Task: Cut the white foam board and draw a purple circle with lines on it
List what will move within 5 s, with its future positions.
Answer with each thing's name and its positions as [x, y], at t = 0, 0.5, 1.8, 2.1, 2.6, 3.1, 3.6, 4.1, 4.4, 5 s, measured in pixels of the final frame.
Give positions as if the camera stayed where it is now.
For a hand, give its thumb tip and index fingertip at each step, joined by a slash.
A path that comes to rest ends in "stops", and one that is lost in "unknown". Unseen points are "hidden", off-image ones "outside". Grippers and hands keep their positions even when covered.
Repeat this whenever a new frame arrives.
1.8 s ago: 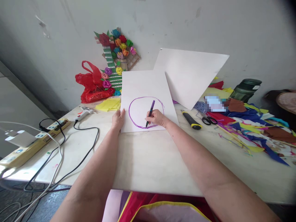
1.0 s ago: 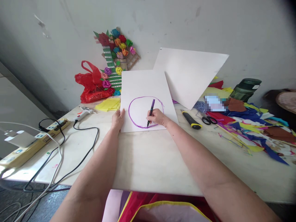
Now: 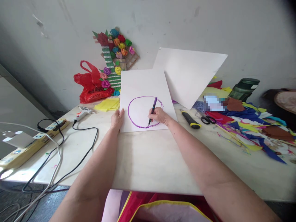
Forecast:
purple and black marker pen: [153, 112] [151, 113] [152, 112] [152, 112] [153, 112] [155, 108] [149, 111] [144, 114] [143, 114] [142, 115]
right hand: [149, 117]/[150, 119] [147, 119]/[149, 121] [151, 119]/[151, 120] [151, 118]/[152, 119] [153, 117]/[153, 118] [153, 113]/[154, 115] [143, 115]/[143, 116] [137, 116]/[136, 116] [136, 116]/[135, 115] [135, 116]/[133, 115]

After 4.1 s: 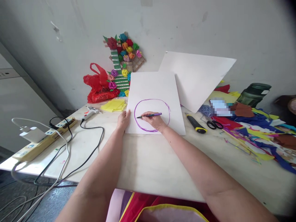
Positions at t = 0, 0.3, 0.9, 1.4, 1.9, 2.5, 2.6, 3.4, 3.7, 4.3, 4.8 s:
white foam board with purple circle: [154, 102] [154, 103] [155, 103] [155, 103] [155, 103] [154, 103] [154, 103] [154, 103] [155, 103] [154, 103] [132, 89]
purple and black marker pen: [149, 115] [148, 116] [147, 116] [147, 116] [148, 116] [148, 117] [148, 117] [149, 117] [149, 117] [150, 116] [166, 102]
left hand: [130, 111]/[128, 117] [130, 110]/[129, 117] [129, 111]/[130, 116] [129, 110]/[129, 117] [129, 110]/[129, 117] [130, 110]/[129, 117] [130, 110]/[129, 117] [130, 110]/[129, 117] [130, 110]/[129, 117] [130, 110]/[129, 117] [116, 108]/[120, 112]
right hand: [142, 118]/[142, 117] [142, 117]/[140, 117] [140, 117]/[139, 117] [141, 118]/[139, 118] [141, 118]/[140, 119] [142, 119]/[141, 120] [143, 119]/[142, 121] [144, 120]/[144, 122] [145, 120]/[145, 123] [146, 119]/[146, 122] [162, 100]/[160, 106]

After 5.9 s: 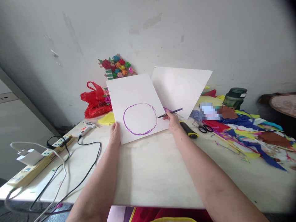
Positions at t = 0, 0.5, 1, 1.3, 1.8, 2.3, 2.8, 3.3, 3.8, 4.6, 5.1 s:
white foam board with purple circle: [136, 107] [138, 105] [143, 97] [138, 102] [139, 107] [146, 105] [146, 109] [151, 113] [155, 124] [160, 131] [162, 133]
purple and black marker pen: [170, 113] [171, 114] [166, 116] [162, 118] [161, 115] [164, 113] [157, 119] [163, 114] [157, 116] [142, 117] [139, 120]
left hand: [118, 122]/[120, 124] [118, 123]/[121, 123] [120, 124]/[121, 125] [118, 123]/[120, 123] [113, 124]/[116, 123] [123, 126]/[127, 125] [129, 131]/[129, 126] [124, 132]/[125, 127] [121, 136]/[123, 129] [123, 130]/[124, 132] [124, 129]/[125, 132]

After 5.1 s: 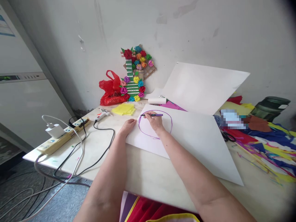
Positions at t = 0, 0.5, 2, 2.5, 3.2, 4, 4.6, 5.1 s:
purple and black marker pen: [156, 114] [152, 116] stops

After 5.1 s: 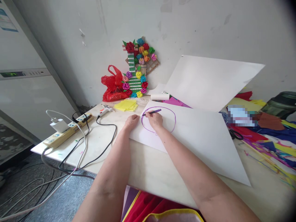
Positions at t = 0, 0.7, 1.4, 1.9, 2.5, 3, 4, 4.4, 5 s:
white foam board with purple circle: [181, 128] [181, 128] [181, 128] [181, 127] [181, 128] [180, 128] [179, 120] stops
purple and black marker pen: [152, 112] [153, 112] [152, 113] [151, 114] [152, 114] [152, 115] [171, 110] [181, 103] [175, 105]
left hand: [139, 117]/[140, 121] [139, 117]/[140, 121] [139, 117]/[140, 120] [139, 117]/[139, 121] [140, 117]/[140, 120] [140, 117]/[140, 121] [136, 112]/[136, 116] stops
right hand: [146, 112]/[146, 115] [147, 112]/[147, 116] [147, 114]/[146, 119] [147, 115]/[146, 119] [148, 116]/[147, 120] [149, 116]/[148, 120] [163, 112]/[163, 113] [174, 102]/[172, 106] [169, 105]/[167, 109]

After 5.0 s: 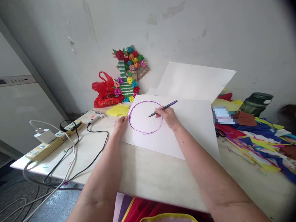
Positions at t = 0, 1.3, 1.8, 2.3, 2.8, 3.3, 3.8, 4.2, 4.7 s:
purple and black marker pen: [163, 109] [177, 105] [175, 108] [174, 109] stops
right hand: [157, 109]/[156, 114] [170, 105]/[169, 107] [168, 107]/[167, 109] [167, 109]/[166, 111] [166, 110]/[165, 112] stops

